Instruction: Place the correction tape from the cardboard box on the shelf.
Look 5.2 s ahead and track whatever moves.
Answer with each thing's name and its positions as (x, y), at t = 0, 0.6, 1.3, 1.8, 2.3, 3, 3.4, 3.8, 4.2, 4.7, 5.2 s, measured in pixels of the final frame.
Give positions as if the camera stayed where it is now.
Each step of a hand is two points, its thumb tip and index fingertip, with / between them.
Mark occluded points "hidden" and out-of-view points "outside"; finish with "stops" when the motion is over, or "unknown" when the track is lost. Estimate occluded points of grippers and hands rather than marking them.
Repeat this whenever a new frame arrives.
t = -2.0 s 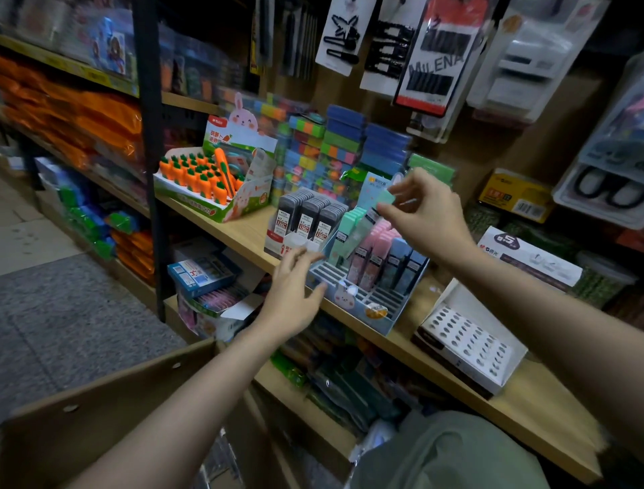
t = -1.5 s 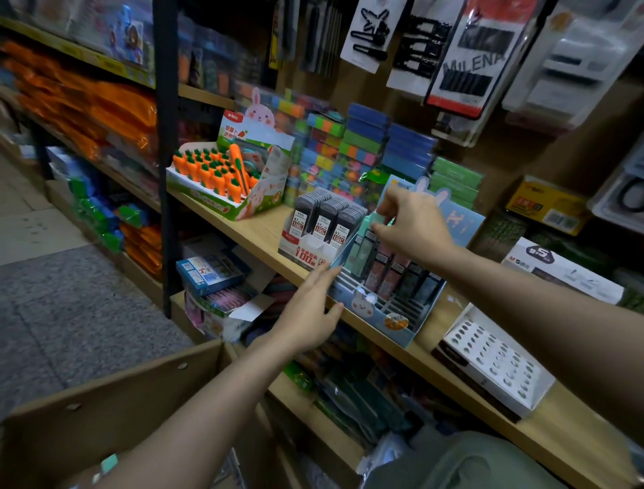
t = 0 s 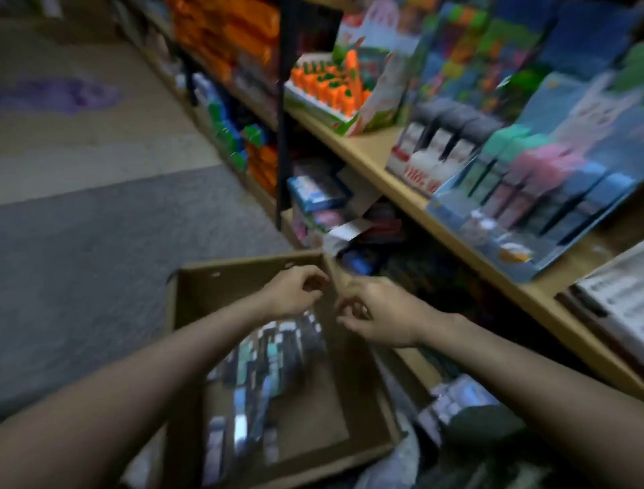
grey case with red-and-white label: hidden (224, 416) (257, 409) (229, 395) (222, 405) (241, 412) (221, 411) (230, 399) (246, 396) (252, 362) (360, 213)
grey case with red-and-white label: hidden (274, 440) (287, 398) (255, 403) (259, 404) (259, 413) (259, 413) (259, 413) (265, 412) stops
mint green slim case: hidden hidden hidden hidden (253, 426) (251, 430) (251, 430) (249, 422) (258, 405) (264, 374) (363, 262)
light blue slim case: hidden (266, 350) (266, 350) (266, 350) (266, 350) (266, 350) (267, 371) (271, 371) (284, 379) (296, 357) (400, 274)
left hand: (318, 294)/(327, 283) (250, 433)/(235, 405) (256, 407)/(246, 384) (234, 397)/(232, 395) (225, 410)/(222, 409) (243, 434)/(243, 428) (246, 416)/(225, 409) (254, 412)/(235, 399) (255, 411)/(247, 390) (267, 372)/(264, 371) (375, 235)/(383, 221)
right hand: (341, 315)/(335, 309) (281, 435)/(266, 408) (285, 390)/(292, 374) (265, 429)/(247, 418) (270, 434)/(251, 423) (301, 432)/(305, 443) (274, 405)/(292, 383) (286, 406)/(291, 391) (295, 408)/(293, 360) (295, 375)/(300, 329) (372, 275)/(410, 226)

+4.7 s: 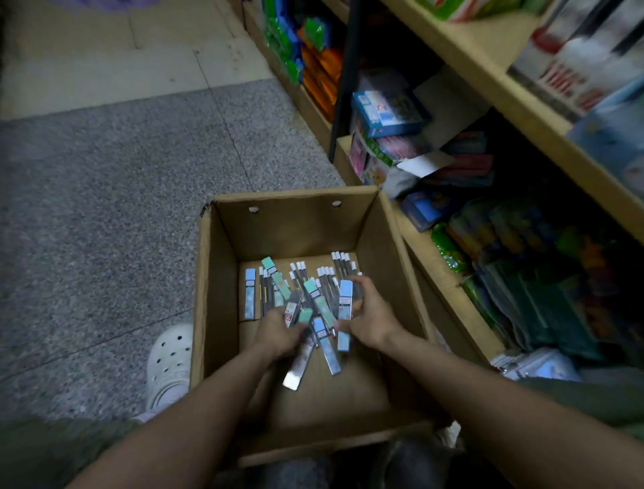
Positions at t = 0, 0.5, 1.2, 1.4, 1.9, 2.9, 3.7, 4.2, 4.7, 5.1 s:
grey case with red-and-white label: (292, 309) (454, 142) (593, 76) (589, 72) (588, 88) (587, 78) (527, 114) (531, 102) (547, 88) (579, 56)
mint green slim case: (303, 322) (451, 211) (613, 161) (605, 159) (601, 172) (610, 160) outside outside outside outside
light blue slim case: (345, 315) (492, 225) outside outside outside outside outside stops
left hand: (307, 321)/(303, 319) (477, 174)/(491, 155) (643, 110)/outside (635, 108)/outside (631, 126)/outside (641, 110)/outside (589, 63)/(582, 97) (551, 119)/(574, 78) (556, 100)/(571, 65) (576, 70)/(610, 26)
right hand: (336, 328)/(345, 281) (467, 230)/(545, 162) outside outside outside outside outside outside outside outside

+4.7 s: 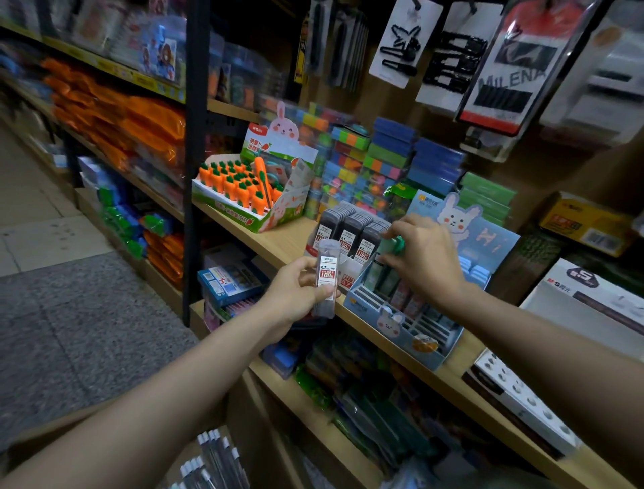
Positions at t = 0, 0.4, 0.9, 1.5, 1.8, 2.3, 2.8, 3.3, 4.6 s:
grey case with red-and-white label: (326, 277) (334, 264) (332, 223) (321, 240) stops
light blue slim case: hidden hidden hidden hidden outside outside outside outside (208, 475)
mint green slim case: hidden hidden hidden hidden hidden outside outside outside (190, 477)
left hand: (331, 288)/(332, 267) (333, 273)/(339, 253) (318, 257)/(302, 230) (308, 271)/(308, 245) (218, 409)/(217, 401) outside outside outside outside
right hand: (379, 254)/(385, 236) (331, 239)/(331, 225) (327, 199)/(335, 182) (330, 203)/(329, 197) (238, 377)/(230, 378) outside outside outside outside

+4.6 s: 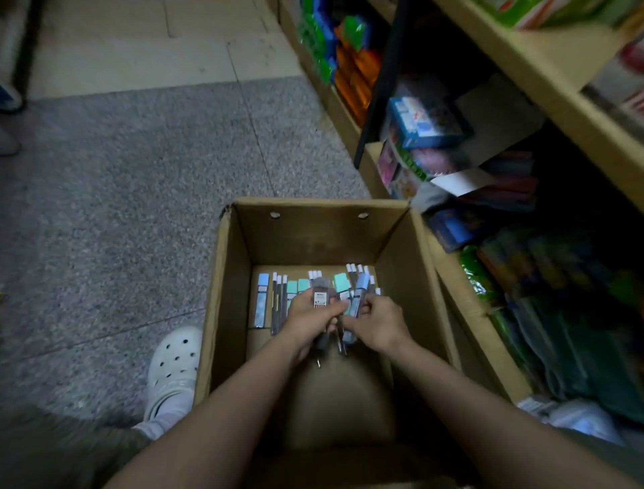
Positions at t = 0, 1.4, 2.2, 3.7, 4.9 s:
grey case with red-and-white label: (320, 305) outside outside outside outside
light blue slim case: (357, 298) outside outside outside outside
mint green slim case: (343, 292) outside outside outside outside
left hand: (346, 305)/(337, 300) outside outside outside (628, 93)/(603, 38)
right hand: (340, 320)/(349, 314) outside outside outside outside

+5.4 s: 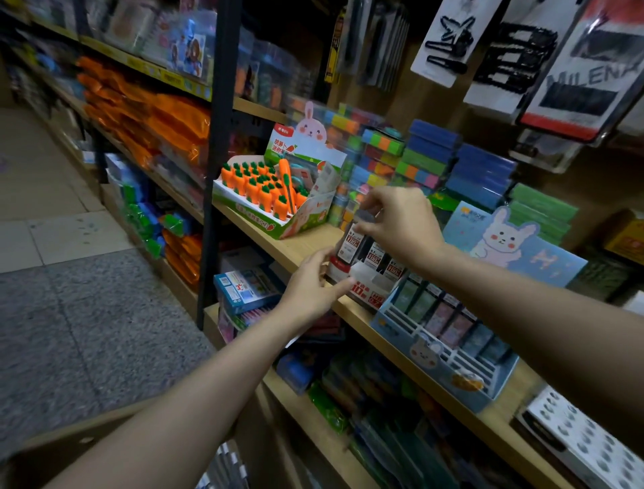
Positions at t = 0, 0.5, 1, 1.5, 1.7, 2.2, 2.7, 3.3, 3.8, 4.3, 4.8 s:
mint green slim case: hidden hidden outside outside outside outside outside outside (201, 448) (385, 367) (475, 298)
mint green slim case: hidden hidden outside outside outside outside outside outside outside (306, 365) (368, 311)
light blue slim case: hidden hidden outside outside outside outside outside outside (163, 480) (272, 324) (334, 284)
left hand: (354, 278)/(337, 245) (362, 307)/(337, 248) (173, 463)/(167, 441) outside outside outside outside outside outside (309, 370)/(310, 374) (371, 308)/(378, 327)
right hand: (353, 224)/(363, 207) (356, 229)/(354, 210) (236, 443)/(230, 439) outside outside/(144, 488) outside outside outside (180, 468)/(174, 445) (373, 335)/(362, 352) (485, 274)/(493, 266)

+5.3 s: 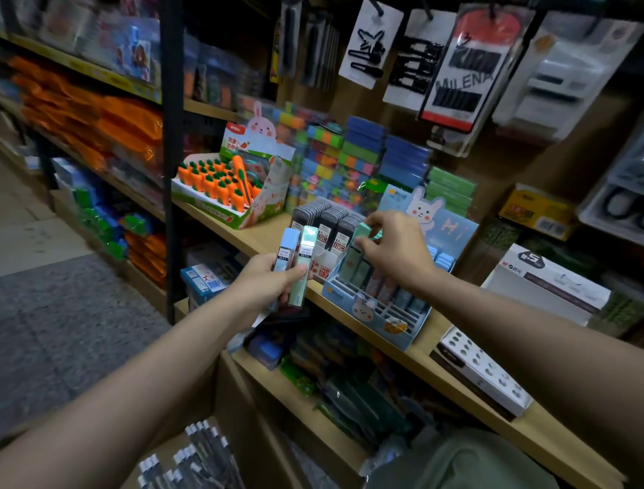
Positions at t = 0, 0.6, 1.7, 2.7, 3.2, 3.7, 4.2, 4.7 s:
mint green slim case: (302, 266) (319, 270) (363, 259) (365, 262) (365, 264) (365, 264) (365, 264) hidden
light blue slim case: (285, 257) (300, 260) (302, 273) (361, 287) (459, 281) (432, 283) (431, 285) (423, 296)
left hand: (303, 263)/(308, 273) (320, 268)/(321, 274) (305, 266)/(311, 254) (361, 286)/(366, 273) (371, 341)/(378, 299) (366, 337)/(376, 297) (368, 330)/(375, 295) (399, 266)/(392, 223)
right hand: (356, 235)/(366, 226) (351, 244)/(361, 232) (371, 244)/(376, 235) (368, 276)/(380, 249) (462, 276)/(478, 247) (435, 280)/(445, 256) (428, 288)/(439, 265) (400, 269)/(413, 238)

